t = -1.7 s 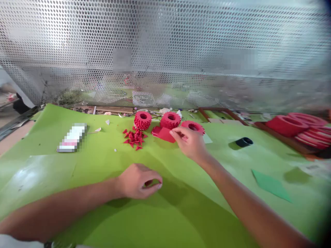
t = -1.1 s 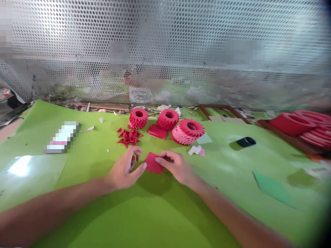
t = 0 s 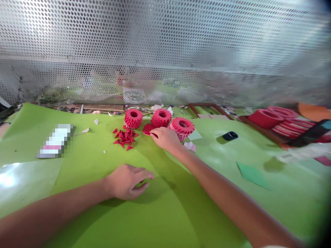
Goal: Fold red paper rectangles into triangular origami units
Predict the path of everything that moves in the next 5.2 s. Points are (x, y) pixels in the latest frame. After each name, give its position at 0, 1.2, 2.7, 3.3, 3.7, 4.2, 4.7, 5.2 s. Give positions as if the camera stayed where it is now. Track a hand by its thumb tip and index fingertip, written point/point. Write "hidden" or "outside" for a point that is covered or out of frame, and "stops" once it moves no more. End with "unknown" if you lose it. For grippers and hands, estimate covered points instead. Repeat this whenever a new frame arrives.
red paper rectangle: (154, 134) (150, 164) (148, 165) (146, 165) (147, 165) (151, 160) (150, 163) (151, 164)
left hand: (145, 182)/(151, 180) (143, 162)/(142, 164) (141, 163)/(144, 165) (144, 168)/(146, 167) (143, 169)/(146, 168) (141, 162)/(142, 153) (145, 164)/(140, 173) (143, 164)/(139, 173)
right hand: (152, 134)/(151, 135) (147, 165)/(145, 167) (146, 165)/(145, 166) (146, 168)/(147, 173) (146, 167)/(148, 174) (150, 161)/(152, 169) (149, 166)/(152, 173) (149, 169)/(159, 173)

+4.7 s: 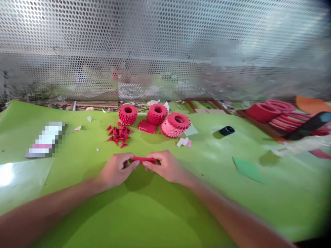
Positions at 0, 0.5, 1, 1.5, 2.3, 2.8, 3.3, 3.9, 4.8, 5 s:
red paper rectangle: (144, 160) (145, 161) (138, 150) (143, 159) (137, 177) (137, 175) (139, 169) (140, 161) stops
left hand: (139, 161)/(134, 170) (137, 161)/(133, 170) (134, 153)/(130, 163) (131, 150)/(134, 166) (138, 162)/(136, 167) (140, 165)/(138, 169) (138, 160)/(137, 170) (137, 162)/(138, 164) stops
right hand: (143, 163)/(146, 170) (143, 166)/(153, 169) (155, 154)/(155, 157) (146, 160)/(144, 161) (143, 178)/(136, 179) (141, 179)/(138, 179) (143, 168)/(144, 174) (141, 164)/(140, 162) (143, 162)/(141, 163) (143, 161)/(141, 162)

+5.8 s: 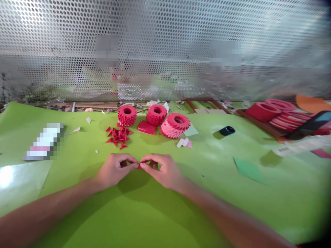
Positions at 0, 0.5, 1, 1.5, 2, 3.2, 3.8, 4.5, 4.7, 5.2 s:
red paper rectangle: (140, 165) (140, 163) (140, 167) (140, 167) (140, 164) (140, 162) (139, 168) (140, 163) (139, 161) (139, 158)
right hand: (141, 165)/(139, 164) (142, 161)/(141, 163) (141, 165)/(140, 167) (142, 163)/(141, 166) (144, 161)/(141, 165) (149, 158)/(146, 164) (142, 167)/(139, 169) (144, 161)/(142, 161) (142, 168)/(140, 154) (145, 160)/(140, 158)

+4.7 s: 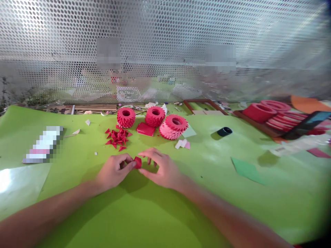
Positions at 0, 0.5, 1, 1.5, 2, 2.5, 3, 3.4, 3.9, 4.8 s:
red paper rectangle: (138, 163) (138, 160) (139, 159) (143, 164) (145, 169) (145, 160) (145, 167) stops
left hand: (135, 163)/(134, 168) (137, 166)/(132, 173) (129, 161)/(133, 159) (135, 174)/(141, 167) (138, 180)/(145, 174) (136, 175)/(144, 158) (138, 179)/(146, 169) (139, 179)/(145, 170) (138, 180)/(146, 168) (143, 187)/(147, 170)
right hand: (140, 169)/(138, 156) (144, 162)/(139, 160) (147, 162)/(142, 162) (151, 166)/(145, 165) (151, 170)/(147, 173) (149, 163)/(146, 163) (151, 169)/(147, 170) (149, 168)/(147, 169) (147, 163)/(149, 164) (147, 162)/(148, 163)

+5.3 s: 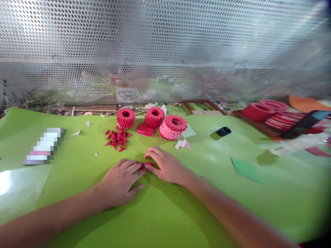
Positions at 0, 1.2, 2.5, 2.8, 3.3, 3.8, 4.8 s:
red paper rectangle: (146, 167) (137, 160) (135, 170) (137, 173) (137, 173) (137, 173) (140, 162)
left hand: (143, 186)/(147, 172) (140, 167)/(142, 170) (134, 162)/(133, 174) (136, 164)/(133, 174) (137, 165)/(133, 175) (138, 166)/(134, 176) (131, 157)/(131, 174)
right hand: (146, 165)/(145, 160) (141, 164)/(144, 166) (143, 169)/(139, 167) (141, 176)/(137, 170) (139, 169)/(141, 174) (139, 169)/(139, 173) (143, 162)/(144, 165)

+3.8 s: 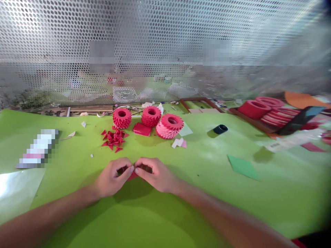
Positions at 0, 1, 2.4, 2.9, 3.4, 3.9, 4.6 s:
red paper rectangle: (133, 174) (135, 162) (131, 169) (131, 169) (131, 168) (132, 166) (135, 163)
left hand: (134, 166)/(130, 176) (127, 157)/(127, 174) (128, 162)/(130, 167) (129, 162)/(130, 167) (129, 163)/(131, 167) (130, 163)/(131, 166) (137, 166)/(131, 175)
right hand: (135, 169)/(135, 174) (138, 162)/(139, 164) (136, 178)/(133, 176) (136, 178)/(132, 176) (136, 176)/(134, 173) (134, 172)/(134, 165) (131, 171)/(133, 160)

